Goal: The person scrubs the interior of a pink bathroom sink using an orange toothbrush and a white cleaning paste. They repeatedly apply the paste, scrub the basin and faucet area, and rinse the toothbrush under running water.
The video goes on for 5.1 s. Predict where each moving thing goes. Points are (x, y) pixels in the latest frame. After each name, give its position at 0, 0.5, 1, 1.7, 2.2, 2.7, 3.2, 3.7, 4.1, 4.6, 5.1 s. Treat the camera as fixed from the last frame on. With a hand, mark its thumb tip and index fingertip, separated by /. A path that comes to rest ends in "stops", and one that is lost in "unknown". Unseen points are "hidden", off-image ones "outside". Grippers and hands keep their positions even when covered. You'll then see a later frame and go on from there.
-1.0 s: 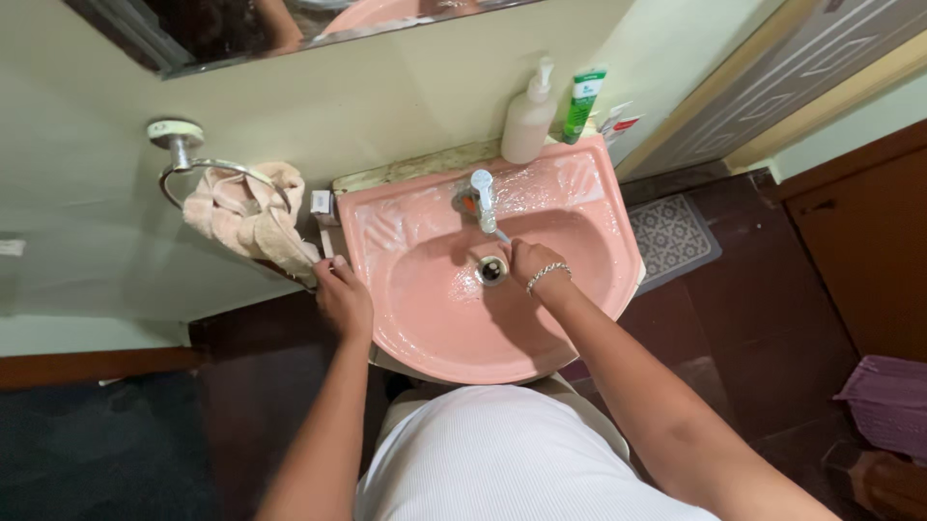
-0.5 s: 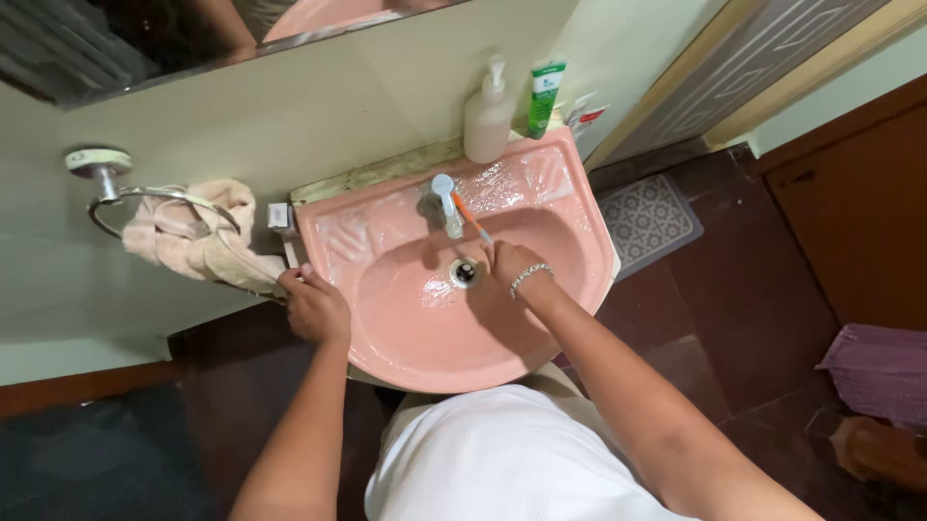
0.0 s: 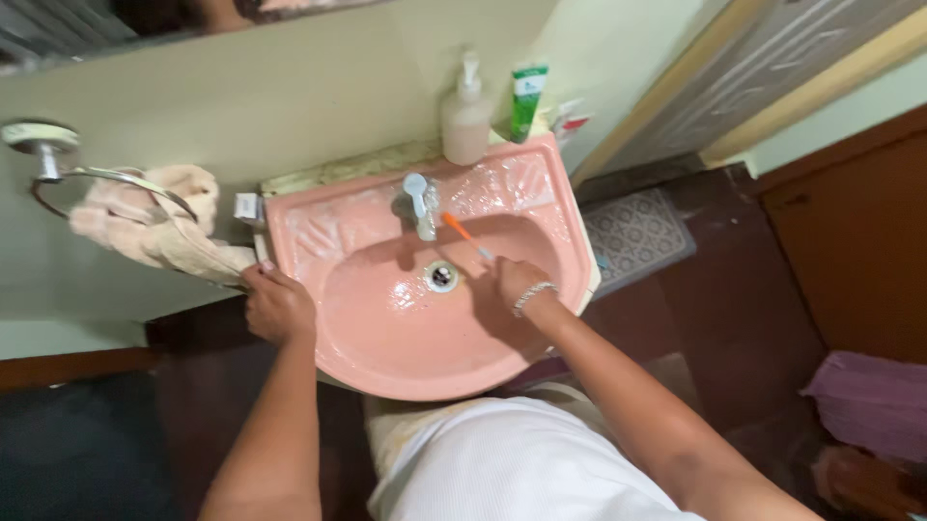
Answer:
orange toothbrush: (474, 243) (489, 239) (466, 233) (453, 221) (457, 207) (471, 201) (486, 204) (492, 201) (467, 192) (476, 179) (537, 178)
right hand: (495, 268)/(504, 272) (502, 259)/(512, 266) (487, 250)/(500, 257) (463, 239)/(474, 257) (480, 215)/(478, 221) (496, 206)/(501, 228) (521, 217)/(521, 231) (518, 211)/(526, 230) (494, 194)/(502, 199) (510, 179)/(515, 179) (560, 181)/(566, 186)

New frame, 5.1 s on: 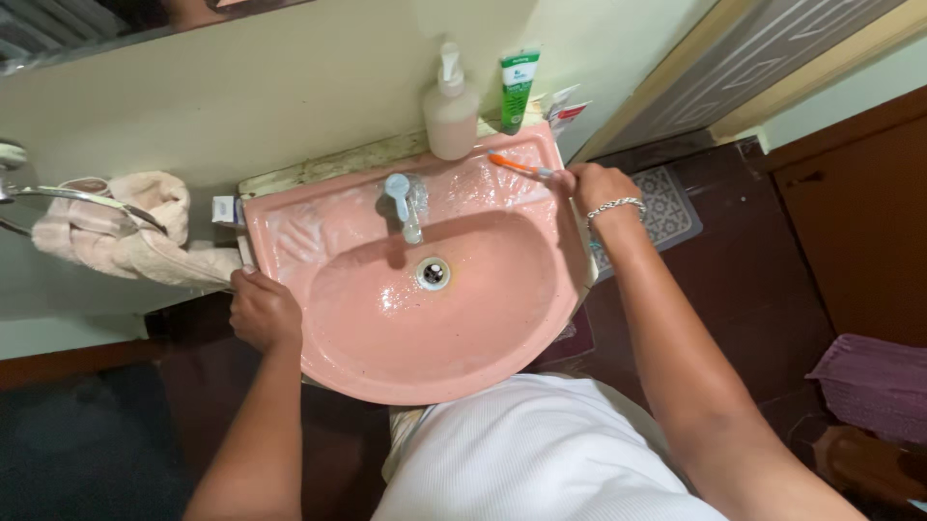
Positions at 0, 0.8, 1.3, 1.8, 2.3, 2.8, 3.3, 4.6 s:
orange toothbrush: (530, 171) (549, 172) (548, 173) (541, 185) (553, 193) (548, 204) (558, 212) (558, 196)
right hand: (554, 173)/(561, 177) (573, 184)/(577, 197) (570, 187)/(578, 202) (566, 202)/(568, 210) (578, 211)/(580, 219) (576, 222)/(576, 230) (580, 232)/(575, 235) (576, 218)/(576, 231)

